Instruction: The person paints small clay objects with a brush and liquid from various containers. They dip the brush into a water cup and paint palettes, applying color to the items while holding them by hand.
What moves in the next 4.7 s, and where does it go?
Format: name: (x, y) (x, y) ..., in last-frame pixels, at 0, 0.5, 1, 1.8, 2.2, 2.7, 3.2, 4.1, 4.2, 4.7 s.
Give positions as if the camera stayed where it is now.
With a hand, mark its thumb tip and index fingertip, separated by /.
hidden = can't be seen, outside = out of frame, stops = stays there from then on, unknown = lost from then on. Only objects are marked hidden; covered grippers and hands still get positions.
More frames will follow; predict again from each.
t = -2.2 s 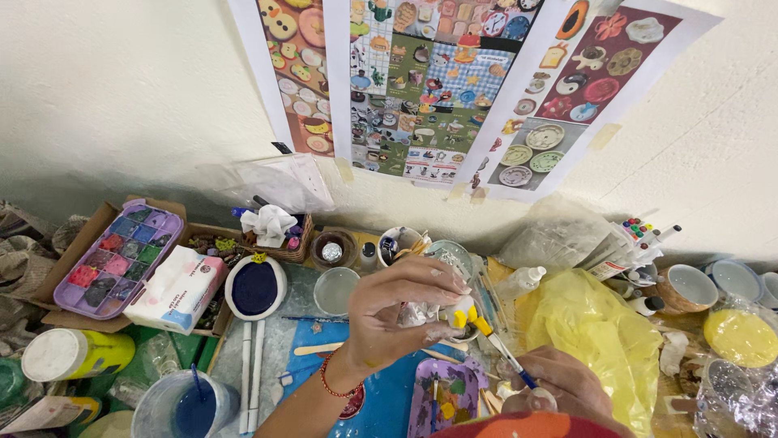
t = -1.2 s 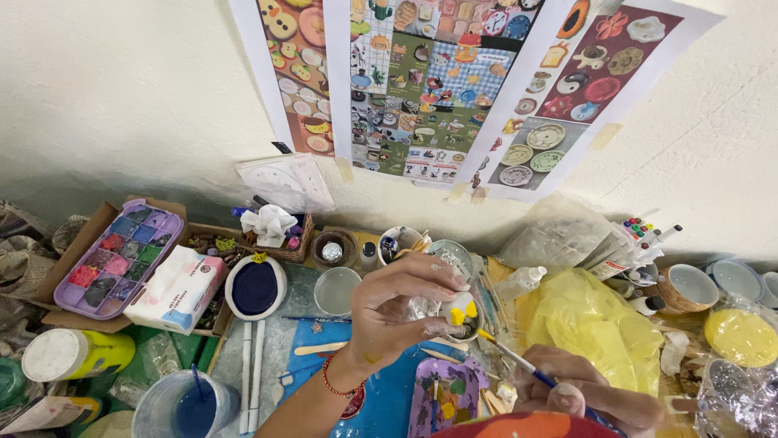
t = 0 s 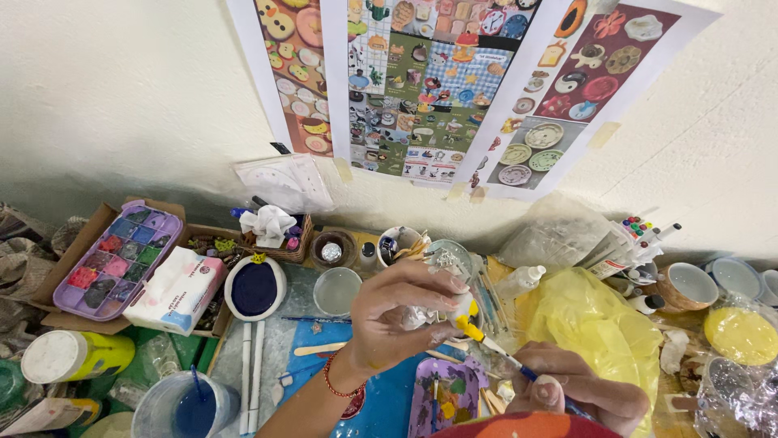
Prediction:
small yellow-painted clay bow: (463, 309) (443, 297) (446, 301) (450, 312) (453, 309) (450, 307) (447, 300) (455, 305) (454, 306) (448, 303)
blue-handled paintbrush with yellow tip: (530, 375) (585, 368) (577, 368) (581, 370) (583, 373) (570, 373) (541, 372) (554, 368) (554, 369) (545, 371)
left hand: (454, 332)/(450, 304) (436, 319)/(442, 281) (429, 321)/(444, 281) (432, 326)/(454, 292) (430, 321)/(458, 292) (430, 316)/(451, 288) (426, 311)/(447, 280) (436, 316)/(456, 291) (434, 317)/(455, 291) (427, 310)/(449, 284)
right hand: (548, 378)/(573, 378) (623, 362)/(631, 368) (602, 359)/(603, 366) (608, 368)/(610, 371) (606, 366)/(614, 372) (557, 357)/(566, 357) (550, 370)/(572, 361) (547, 362)/(560, 359) (548, 362)/(566, 358) (542, 364)/(559, 362)

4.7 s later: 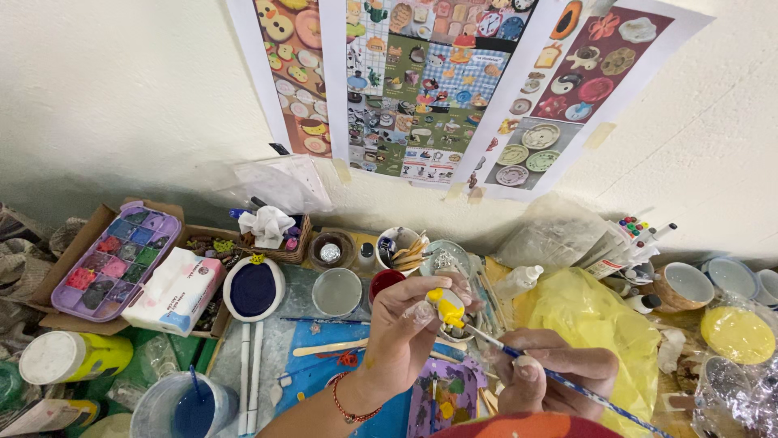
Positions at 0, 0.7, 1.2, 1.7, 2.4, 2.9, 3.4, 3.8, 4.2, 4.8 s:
blue-handled paintbrush with yellow tip: (542, 370) (528, 370) (529, 368) (519, 369) (530, 368) (518, 341) (522, 337) (540, 352) (539, 364) (521, 367)
left hand: (424, 310)/(446, 284) (436, 321)/(429, 289) (441, 324)/(430, 302) (445, 319)/(434, 297) (445, 315)/(434, 291) (443, 313)/(434, 284) (435, 309)/(429, 279) (433, 298)/(456, 282) (435, 304)/(459, 284) (431, 308)/(455, 289)
right hand: (539, 363)/(556, 361) (548, 373)/(571, 369) (541, 371)/(564, 367) (505, 360)/(506, 352) (546, 376)/(563, 378) (531, 330)/(527, 333) (534, 329)/(551, 327) (554, 359)/(575, 348) (548, 361)/(578, 361) (541, 379)/(566, 372)

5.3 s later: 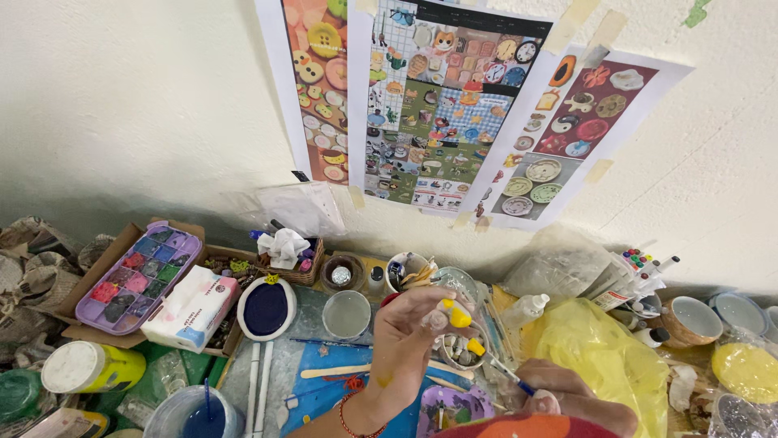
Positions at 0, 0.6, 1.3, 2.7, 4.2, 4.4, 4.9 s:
small yellow-painted clay bow: (456, 313) (451, 345) (457, 354) (502, 369) (470, 344) (467, 342) (441, 313)
blue-handled paintbrush with yellow tip: (528, 389) (574, 362) (533, 351) (595, 377) (548, 346) (548, 346) (559, 373)
left hand: (440, 316)/(454, 299) (450, 363)/(436, 348) (454, 363)/(455, 373) (442, 311)/(468, 318) (452, 335)/(478, 343) (452, 328)/(480, 348) (424, 291)/(493, 292)
right hand: (537, 401)/(562, 389) (538, 396)/(556, 385) (452, 381)/(515, 383) (488, 381)/(559, 394) (471, 365)/(529, 372) (471, 367)/(534, 368) (559, 378)/(571, 361)

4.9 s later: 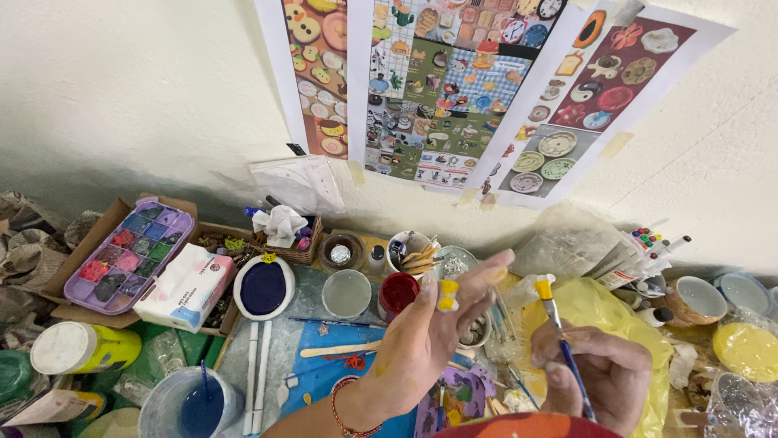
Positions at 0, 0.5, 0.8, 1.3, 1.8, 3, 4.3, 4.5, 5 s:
small yellow-painted clay bow: (447, 296) (447, 297) (451, 300) (446, 297) (448, 302) (450, 329) (460, 343) (462, 339) (461, 332)
blue-handled paintbrush with yellow tip: (569, 359) (582, 369) (582, 364) (570, 374) (572, 375) (508, 378) (525, 403) (519, 399) (506, 392)
left hand: (430, 273)/(502, 274) (431, 282)/(490, 254) (432, 288)/(494, 261) (430, 284)/(496, 261) (435, 292)/(505, 275) (432, 319)/(531, 329) (444, 339)/(531, 331) (452, 341)/(524, 313) (454, 340)/(514, 300)
right hand: (569, 364)/(582, 346) (537, 354)/(549, 340) (529, 336)/(540, 329) (537, 348)/(550, 338) (541, 350)/(546, 342) (483, 390)/(483, 374) (522, 407)/(516, 389) (519, 409)/(512, 392) (509, 401)/(508, 379)

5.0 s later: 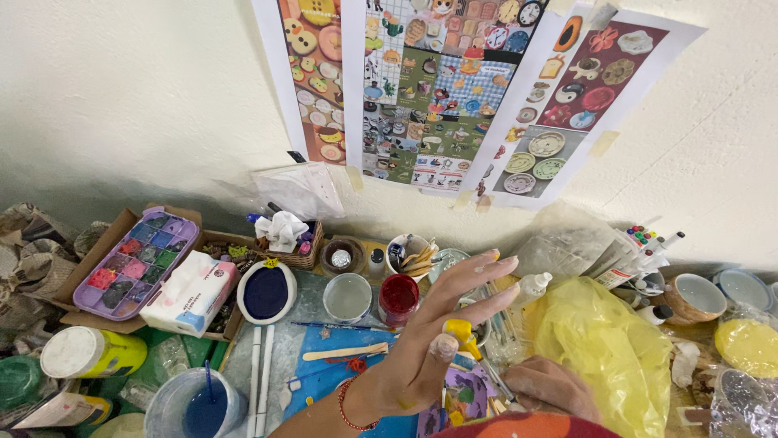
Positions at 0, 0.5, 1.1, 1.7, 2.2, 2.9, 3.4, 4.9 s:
blue-handled paintbrush with yellow tip: (507, 394) (499, 385) (499, 386) (498, 381) (526, 382) (526, 381) (530, 399) (502, 399)
left hand: (450, 337)/(509, 299) (452, 328)/(505, 292) (455, 326)/(503, 286) (455, 325)/(502, 280) (458, 325)/(507, 281) (454, 326)/(508, 282) (441, 313)/(529, 347) (438, 305)/(521, 361)
right hand: (511, 403)/(509, 381) (502, 405)/(498, 382) (499, 404)/(499, 383) (501, 410)/(504, 387) (548, 390)/(563, 382) (547, 382)/(548, 391) (543, 417)/(558, 399) (514, 397)/(512, 381)

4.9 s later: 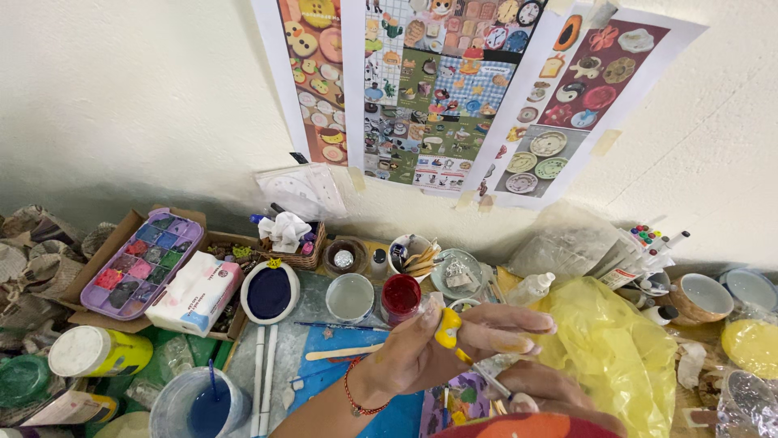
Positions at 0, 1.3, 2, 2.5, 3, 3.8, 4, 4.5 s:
small yellow-painted clay bow: (447, 327) (446, 329) (460, 356) (463, 336) (469, 341) (465, 352) stops
blue-handled paintbrush with yellow tip: (506, 393) (521, 402) (595, 373) (564, 373) (588, 376) (524, 387) (529, 389) (531, 383)
left hand: (433, 303)/(518, 357) (439, 300)/(522, 359) (456, 364)/(510, 325) (481, 355)/(482, 276) (475, 356)/(505, 285) (469, 376)/(507, 287) (469, 377)/(509, 285) (467, 369)/(507, 287)
right hand: (518, 392)/(516, 375) (512, 395)/(505, 372) (459, 382)/(506, 352) (477, 360)/(520, 382) (600, 418)/(585, 362) (524, 393)/(507, 376) (527, 392)/(512, 376) (532, 392)/(516, 376)

